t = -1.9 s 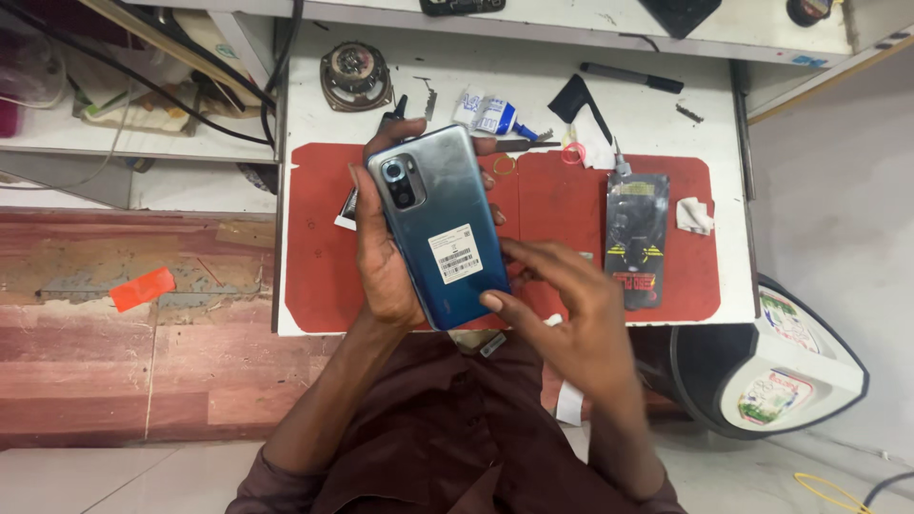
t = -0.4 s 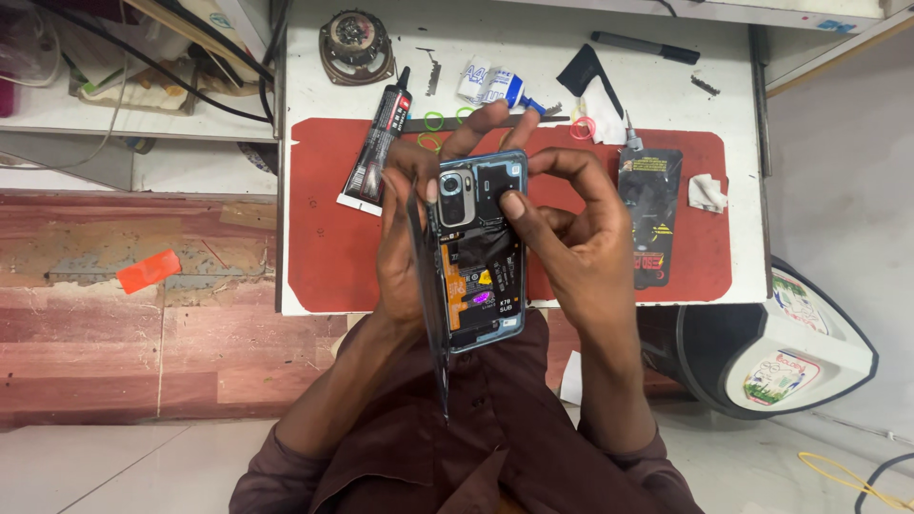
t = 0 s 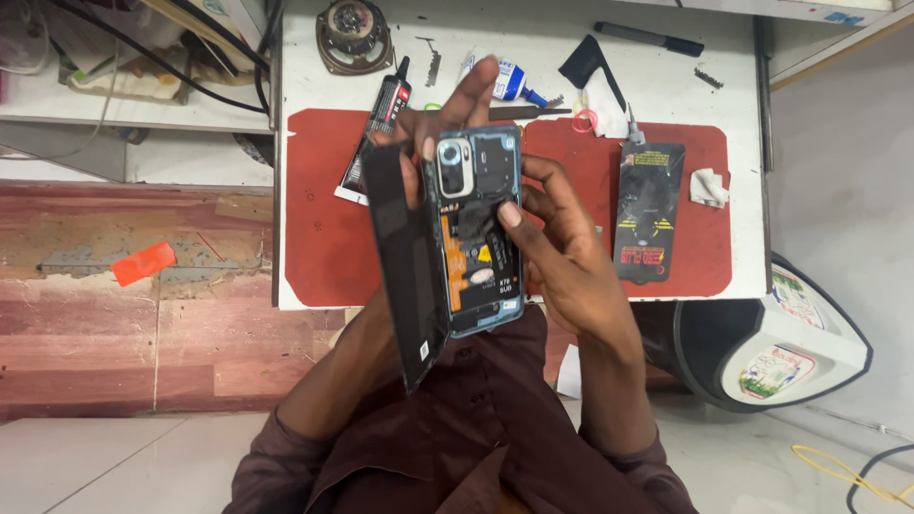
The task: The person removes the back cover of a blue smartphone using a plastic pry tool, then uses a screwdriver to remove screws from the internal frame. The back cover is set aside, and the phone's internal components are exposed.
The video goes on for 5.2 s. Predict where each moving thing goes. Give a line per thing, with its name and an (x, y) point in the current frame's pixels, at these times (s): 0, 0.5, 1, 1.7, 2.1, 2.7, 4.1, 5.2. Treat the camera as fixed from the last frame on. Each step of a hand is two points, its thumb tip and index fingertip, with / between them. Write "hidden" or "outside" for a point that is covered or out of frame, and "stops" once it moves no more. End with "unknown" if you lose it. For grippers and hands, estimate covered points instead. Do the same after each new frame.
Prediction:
blue smartphone body: (480, 231) (525, 214) (540, 224) (595, 226) (637, 202) (547, 184) (535, 187) (532, 178)
blue phone back cover with black inside: (404, 264) (444, 223) (456, 230) (493, 230) (402, 179) (442, 194) (466, 181) (422, 206)
left hand: (398, 143)/(437, 168) (459, 199)/(452, 147) (488, 210)/(488, 165) (521, 213)/(520, 179) (412, 146)/(404, 118) (350, 135)/(469, 115) (456, 163)/(437, 150) (417, 204)/(359, 193)
right hand: (509, 208)/(506, 166) (559, 188)/(555, 157) (555, 185)/(546, 160) (620, 200)/(616, 177) (666, 175)/(677, 150) (552, 190)/(583, 152) (546, 200)/(569, 171) (560, 260)/(564, 244)

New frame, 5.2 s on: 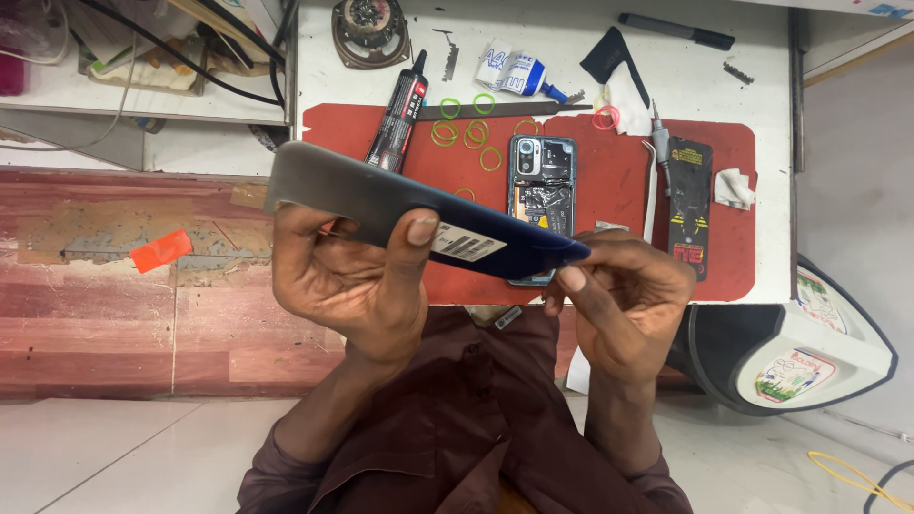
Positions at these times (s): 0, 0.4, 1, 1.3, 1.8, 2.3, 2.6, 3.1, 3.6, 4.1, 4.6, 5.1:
blue phone back cover with black inside: (426, 217) (420, 238) (435, 208) (430, 186) (425, 185) (422, 197) (436, 200) (419, 174) (482, 196) (456, 256) (406, 242) (405, 264)
black and red glue tube: (397, 126) (397, 126) (397, 126) (397, 126) (397, 126) (397, 126) (397, 126) (397, 126) (397, 126) (350, 119) (354, 130) (354, 130)
left hand: (419, 217)/(360, 206) (417, 247)/(345, 233) (418, 201)/(375, 212) (412, 162)/(376, 180) (416, 170)/(378, 188) (423, 194)/(377, 200) (451, 207)/(395, 205) (425, 167)/(376, 149) (383, 143)/(384, 104) (358, 161)/(329, 80) (397, 191)/(387, 159) (443, 181)/(453, 159)
right hand: (569, 272)/(573, 256) (566, 273)/(567, 256) (566, 240)/(562, 230) (562, 256)/(559, 238) (553, 248)/(545, 216) (554, 255)/(552, 223) (560, 253)/(561, 223) (536, 259)/(543, 220) (529, 270)/(588, 262) (481, 320)/(525, 341) (417, 306)/(422, 273) (558, 239)/(592, 199)

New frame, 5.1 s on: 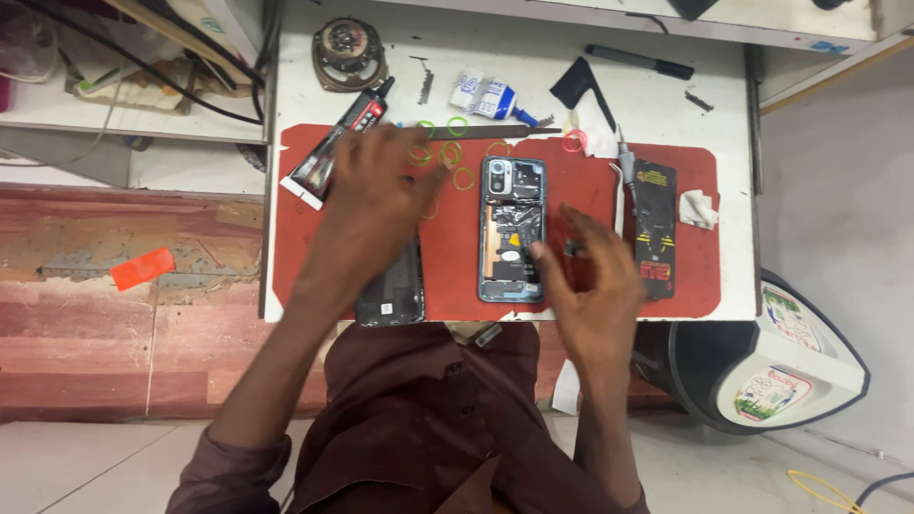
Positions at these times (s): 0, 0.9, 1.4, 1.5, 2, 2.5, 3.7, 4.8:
blue phone back cover with black inside: (394, 271) (395, 243) (395, 254) (394, 243) stops
grey precision screwdriver: (627, 166) (627, 166) (694, 141) (653, 151) (630, 199) (643, 178) (549, 163) (502, 201)
black phone-shaped sheet with yellow and red print: (654, 230) (684, 178) (677, 217) stops
crumpled white tissue: (697, 210) (749, 175) (740, 180) stops
left hand: (433, 192)/(442, 172) (381, 193)/(377, 176) (417, 240)/(417, 218) (427, 260)/(426, 222) (479, 222)/(479, 184) (519, 320)/(559, 171) (470, 330)/(496, 172) (427, 225)/(429, 207)
right hand: (542, 249)/(573, 212) (645, 171)/(673, 149) (680, 159)/(706, 146) (657, 169)/(694, 141) (605, 202)/(605, 186) (621, 179)/(611, 162) (543, 188)/(574, 138) (533, 213)/(532, 169)

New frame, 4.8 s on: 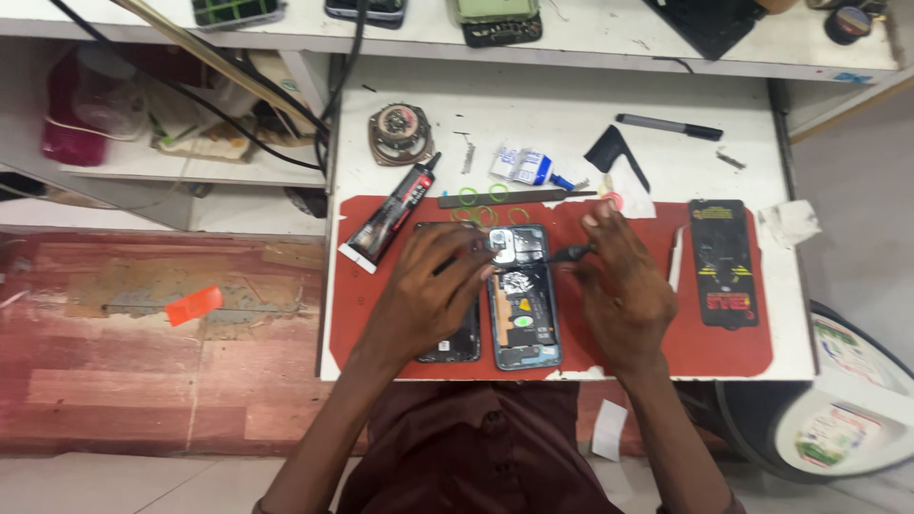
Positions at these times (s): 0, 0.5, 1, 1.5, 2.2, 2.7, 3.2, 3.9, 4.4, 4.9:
grey precision screwdriver: (571, 253) (580, 246) (574, 254) (574, 253) (615, 222) (590, 223) (560, 225) (577, 232) stops
left hand: (488, 271)/(490, 253) (493, 270)/(490, 256) (537, 290)/(538, 259) (545, 277)/(538, 251) (511, 269)/(507, 261) (459, 306)/(457, 289) (521, 277)/(516, 246) (530, 267)/(530, 241) (530, 267)/(528, 244) (538, 272)/(537, 255)
right hand: (591, 257)/(594, 218) (598, 248)/(604, 209) (612, 247)/(602, 211) (601, 248)/(595, 212) (602, 221)/(657, 172) (583, 225)/(617, 173) (574, 230)/(561, 188) (609, 248)/(598, 192) (589, 237)/(609, 189) (608, 233)/(608, 187)

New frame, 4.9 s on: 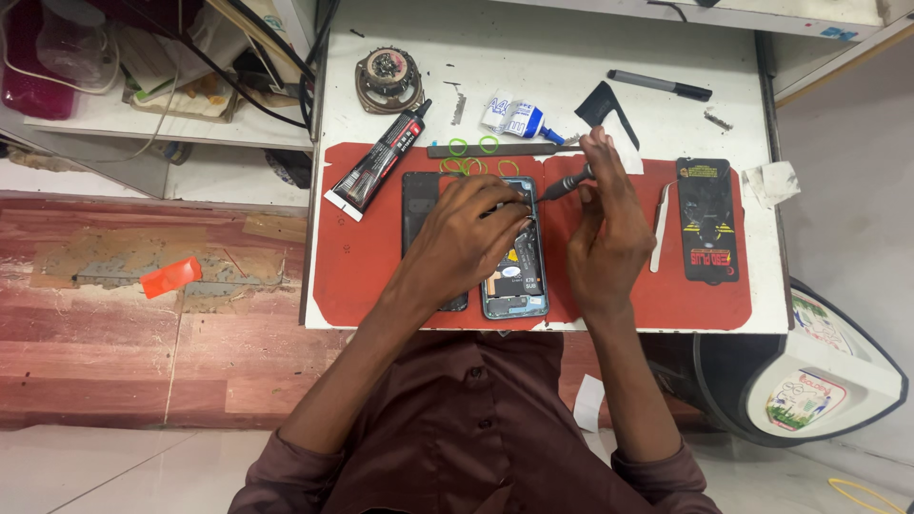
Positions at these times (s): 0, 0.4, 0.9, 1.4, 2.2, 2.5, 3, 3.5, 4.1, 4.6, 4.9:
grey precision screwdriver: (567, 184) (569, 178) (597, 167) (542, 184) (526, 197) (535, 192) (540, 189) (540, 184) stops
left hand: (524, 228)/(524, 211) (521, 228)/(519, 206) (498, 215)/(482, 205) (443, 251)/(422, 256) (437, 227)/(413, 245) (459, 223)/(446, 219) (509, 215)/(513, 203) (465, 192)/(462, 181) (423, 161)/(423, 154) (379, 141)/(390, 140) (375, 144)/(385, 143)
right hand: (594, 188)/(595, 137) (568, 188)/(601, 131) (580, 174)/(636, 121) (531, 193)/(553, 139) (522, 204)/(524, 172) (551, 196)/(540, 155) (542, 200)/(554, 147) (564, 199)/(549, 146) (563, 182)/(567, 143) (553, 191)/(568, 144) (560, 193)/(562, 144)

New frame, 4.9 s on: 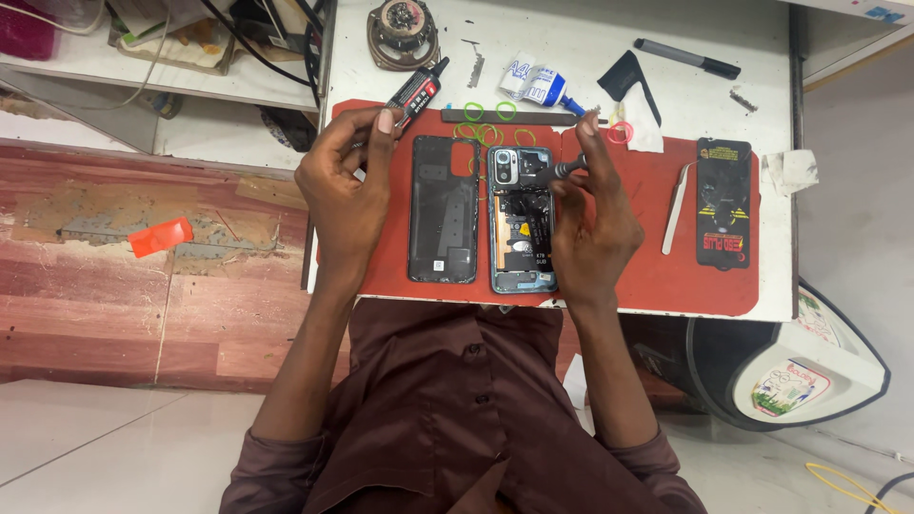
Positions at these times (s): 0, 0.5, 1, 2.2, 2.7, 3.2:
grey precision screwdriver: (566, 168) (561, 164) (537, 164) (530, 163) (531, 155) (538, 157)
left hand: (385, 117)/(396, 116) (445, 150)/(443, 139) (485, 203)/(478, 191) (458, 204)/(431, 219) (463, 200)/(435, 212) (465, 211)/(446, 215)
right hand: (578, 181)/(588, 130) (557, 178)/(585, 126) (530, 172)/(584, 112) (521, 170)/(525, 131) (541, 164)/(537, 109) (557, 157)/(544, 111)

